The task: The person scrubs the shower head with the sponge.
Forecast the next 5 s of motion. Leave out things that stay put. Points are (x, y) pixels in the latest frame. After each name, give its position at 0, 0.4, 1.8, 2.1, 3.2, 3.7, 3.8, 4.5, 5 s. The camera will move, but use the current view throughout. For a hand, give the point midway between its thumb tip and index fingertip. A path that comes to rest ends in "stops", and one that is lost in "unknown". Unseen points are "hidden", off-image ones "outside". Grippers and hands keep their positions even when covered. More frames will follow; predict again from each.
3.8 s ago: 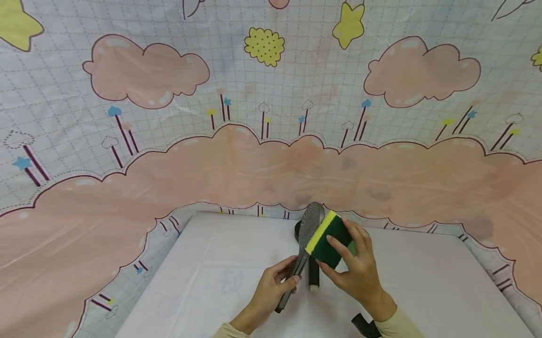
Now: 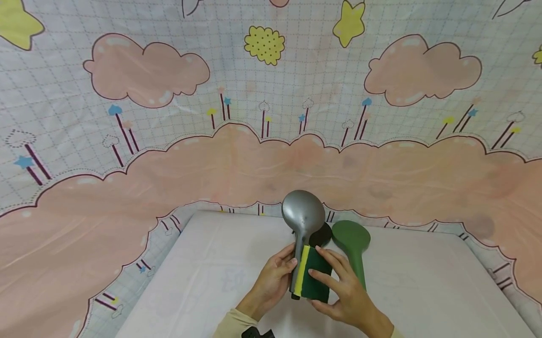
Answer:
green and yellow sponge: (313, 273) (317, 261) (320, 257) (328, 249) (325, 251) (320, 257) (318, 258) (319, 259) (315, 264)
right hand: (302, 285) (305, 272) (309, 268) (317, 260) (313, 261) (308, 267) (307, 269) (307, 271) (303, 276)

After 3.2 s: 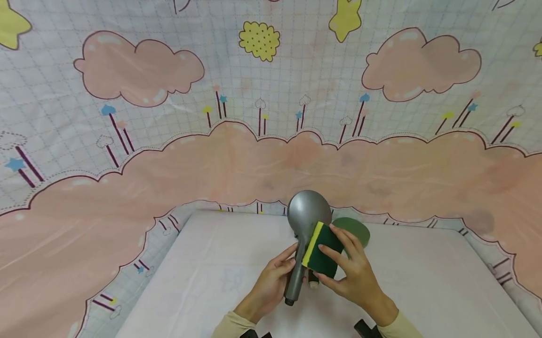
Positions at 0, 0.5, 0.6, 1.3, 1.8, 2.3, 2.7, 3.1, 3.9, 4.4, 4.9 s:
green and yellow sponge: (323, 250) (318, 255) (316, 257) (317, 258) (313, 263) (308, 273) (312, 267) (314, 263) (310, 272) (313, 265) (313, 265)
right hand: (311, 260) (306, 266) (305, 268) (305, 270) (301, 276) (296, 285) (299, 279) (302, 275) (297, 284) (300, 277) (300, 277)

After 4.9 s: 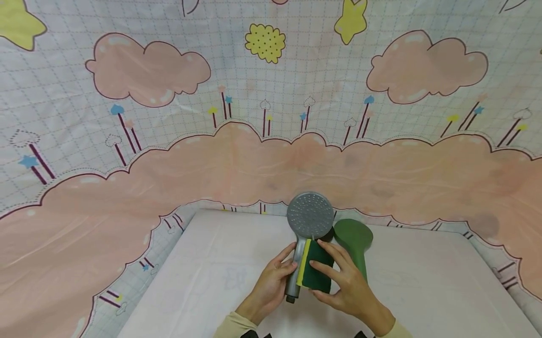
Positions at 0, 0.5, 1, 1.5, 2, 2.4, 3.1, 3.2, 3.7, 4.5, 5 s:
green and yellow sponge: (316, 266) (310, 274) (309, 266) (311, 262) (311, 263) (309, 268) (307, 275) (308, 275) (309, 269) (315, 264) (325, 255)
right hand: (302, 277) (298, 286) (296, 277) (298, 273) (300, 275) (297, 279) (295, 288) (296, 287) (298, 280) (303, 276) (314, 267)

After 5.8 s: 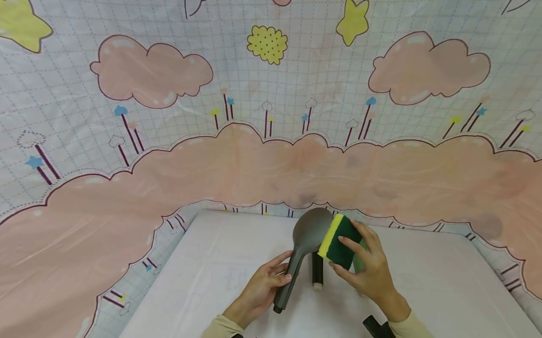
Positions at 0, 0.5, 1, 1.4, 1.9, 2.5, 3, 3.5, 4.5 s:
gray shower head: (302, 250) (299, 248) (294, 243) (286, 240) (282, 238) (280, 242) stops
green and yellow sponge: (340, 241) (329, 250) (335, 251) (353, 249) (374, 254) (385, 261) (391, 264) (393, 264) (390, 277)
left hand: (287, 263) (286, 261) (283, 256) (279, 251) (276, 247) (273, 248) (273, 249) (274, 250) (266, 245)
right hand: (329, 251) (318, 260) (324, 261) (342, 259) (363, 263) (374, 267) (378, 270) (381, 270) (379, 276)

